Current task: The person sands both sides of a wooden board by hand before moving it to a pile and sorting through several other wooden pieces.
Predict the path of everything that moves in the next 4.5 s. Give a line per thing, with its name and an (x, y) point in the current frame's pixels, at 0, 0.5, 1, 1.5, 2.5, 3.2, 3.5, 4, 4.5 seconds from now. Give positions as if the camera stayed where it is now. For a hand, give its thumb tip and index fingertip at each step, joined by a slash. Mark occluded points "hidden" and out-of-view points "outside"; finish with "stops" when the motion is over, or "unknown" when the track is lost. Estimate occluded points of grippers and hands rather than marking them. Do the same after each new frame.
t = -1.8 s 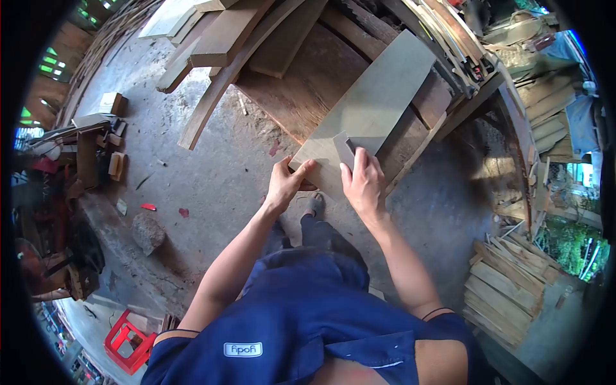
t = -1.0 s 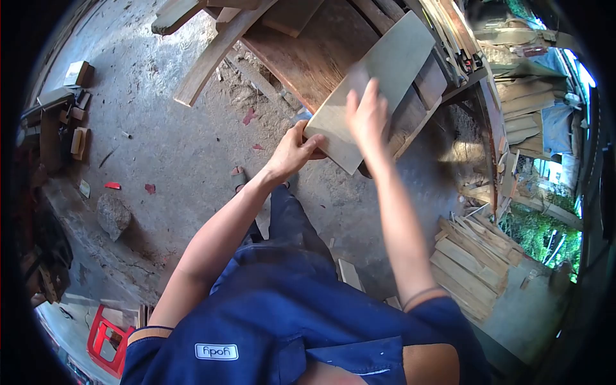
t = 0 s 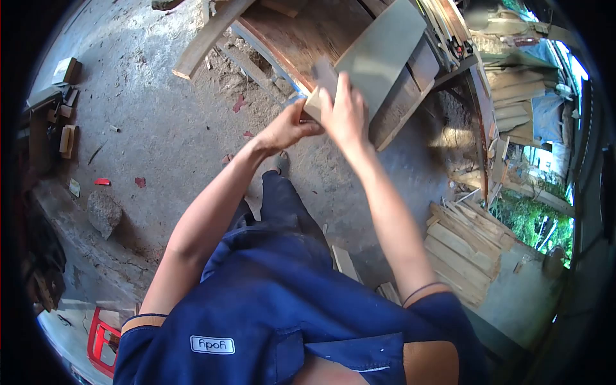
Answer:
gray sanding block: (327, 79) (376, 61) (384, 85) (378, 109) (361, 137) (394, 62) (366, 75) (372, 45) (379, 18)
left hand: (324, 132)/(322, 109) (319, 103)/(327, 102) (327, 105)/(322, 105) (326, 103)/(316, 100) (325, 104)/(316, 100) (326, 105)/(317, 100) (325, 107)/(317, 102) (332, 103)/(323, 104) (334, 100)/(325, 103)
right hand: (324, 91)/(340, 80) (369, 65)/(383, 65) (375, 92)/(391, 88) (369, 115)/(389, 108) (358, 139)/(378, 131) (383, 70)/(397, 69) (362, 86)/(381, 77) (366, 52)/(383, 44) (375, 25)/(388, 23)

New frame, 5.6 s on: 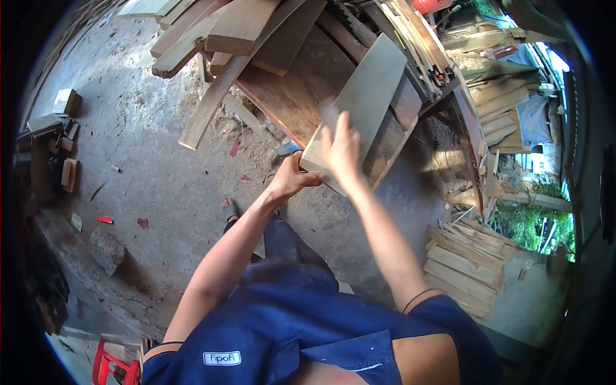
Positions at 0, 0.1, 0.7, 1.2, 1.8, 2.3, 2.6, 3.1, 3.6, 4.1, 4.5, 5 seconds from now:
gray sanding block: (330, 116) (318, 131) (364, 76) (349, 92) (343, 84) (368, 49) (356, 96) (370, 93) (378, 71) (386, 69) (401, 46) (406, 55)
left hand: (325, 173)/(320, 161) (323, 179)/(315, 163) (321, 175)/(318, 159) (319, 153)/(293, 133) (319, 154)/(295, 135) (326, 148)/(314, 113) (350, 137)/(336, 89) (358, 97)/(351, 71) (358, 97)/(357, 73) unknown
right hand: (327, 131)/(345, 112) (315, 143)/(331, 123) (358, 85)/(373, 78) (344, 105)/(362, 92) (343, 102)/(354, 88) (363, 57)/(375, 54) (356, 106)/(369, 91) (368, 105)/(382, 93) (376, 81)/(387, 73) (383, 79)/(395, 71) (396, 54)/(404, 53) (402, 61)/(410, 61)

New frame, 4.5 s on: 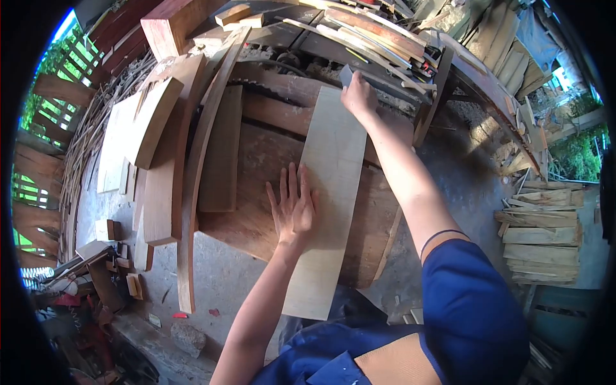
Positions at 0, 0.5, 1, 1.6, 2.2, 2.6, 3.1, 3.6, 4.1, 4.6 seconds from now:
gray sanding block: (346, 77) (358, 85) (367, 93) (369, 99) (375, 91) (371, 101) (367, 84) (363, 78) (356, 77) (343, 77)
right hand: (347, 91)/(355, 83) (357, 96)/(367, 89) (365, 102)/(375, 96) (366, 104)/(378, 96) (370, 97)/(382, 94) (367, 112)/(379, 103) (365, 93)/(375, 87) (363, 88)/(371, 83) (356, 93)/(365, 84) (344, 93)/(353, 84)

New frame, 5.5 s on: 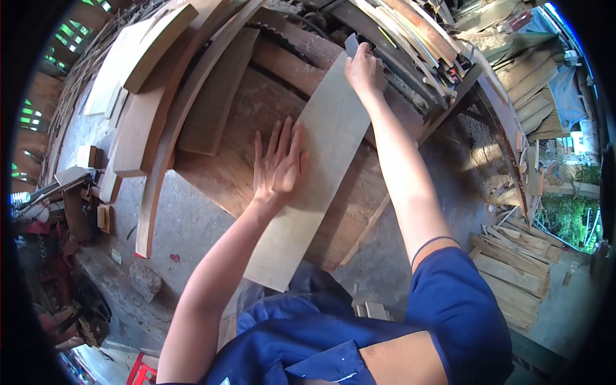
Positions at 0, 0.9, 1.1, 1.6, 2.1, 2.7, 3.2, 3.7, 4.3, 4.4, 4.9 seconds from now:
pale wide wooden board: (316, 164) (314, 171) (313, 172) (313, 172) (313, 173) (312, 172) (311, 172) (308, 181) (286, 200) (286, 199) (286, 161)
gray sanding block: (352, 46) (345, 138) (367, 90) (369, 93) (375, 89) (382, 63) (354, 84) (322, 166) (300, 206) (294, 220) (316, 156)
right hand: (350, 60)/(361, 53) (342, 149)/(355, 141) (360, 106)/(372, 103) (362, 110)/(374, 108) (371, 99)/(382, 97) (378, 72)/(390, 70) (350, 94)/(363, 86) (318, 183)/(333, 175) (297, 219)/(314, 205) (291, 230)/(306, 217) (311, 170)/(329, 155)

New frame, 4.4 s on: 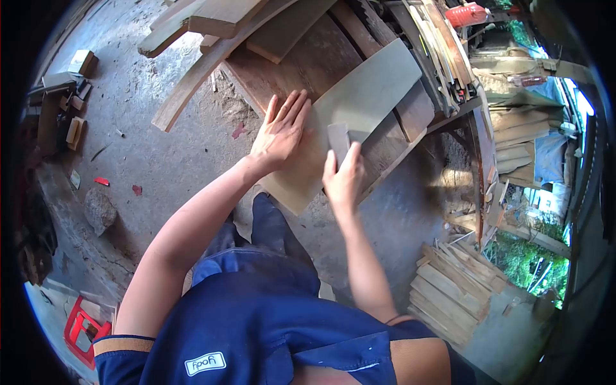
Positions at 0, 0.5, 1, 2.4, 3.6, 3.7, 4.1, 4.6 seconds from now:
pale wide wooden board: (339, 121) (357, 89) (364, 84) (372, 83) (377, 81) (377, 80) (380, 78) (381, 75)
gray sanding block: (339, 142) (370, 99) (384, 49) (355, 54) (396, 44) (393, 53) (403, 60) (395, 75)
left hand: (309, 128)/(308, 97) (331, 137)/(321, 96) (334, 137)/(316, 88) (327, 156)/(315, 94) (328, 153)/(321, 94) (326, 149)/(316, 91) (351, 101)/(342, 69) (351, 100)/(344, 68)
right hand: (332, 151)/(351, 143) (361, 108)/(380, 102) (377, 55)/(390, 55) (349, 63)/(364, 60) (390, 49)/(403, 49) (387, 61)/(401, 59) (398, 68)/(410, 64) (393, 86)/(404, 82)

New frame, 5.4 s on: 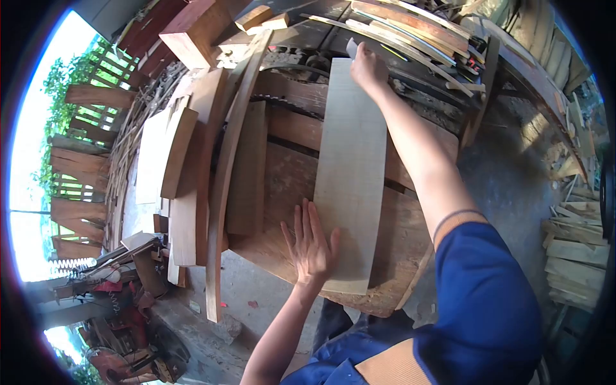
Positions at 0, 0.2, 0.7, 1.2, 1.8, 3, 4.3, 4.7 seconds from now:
pale wide wooden board: (351, 168) (352, 172) (357, 189) (360, 200) (346, 263) (365, 226) (361, 215) (361, 218)
gray sanding block: (352, 49) (351, 64) (415, 212) (424, 223) (424, 212) (375, 225) (330, 174) (327, 110)
left hand: (336, 229)/(308, 204) (336, 230)/(309, 205) (358, 248)/(327, 214) (365, 277)/(343, 229) (300, 305)/(317, 290) (347, 227)/(329, 202) (341, 226)/(328, 203) (339, 225)/(327, 203)
right hand: (355, 58)/(362, 45) (356, 78)/(362, 64) (406, 223)/(427, 212) (414, 234)/(431, 223) (416, 222)/(436, 207) (376, 238)/(389, 224) (339, 189)/(341, 164) (332, 122)/(337, 105)

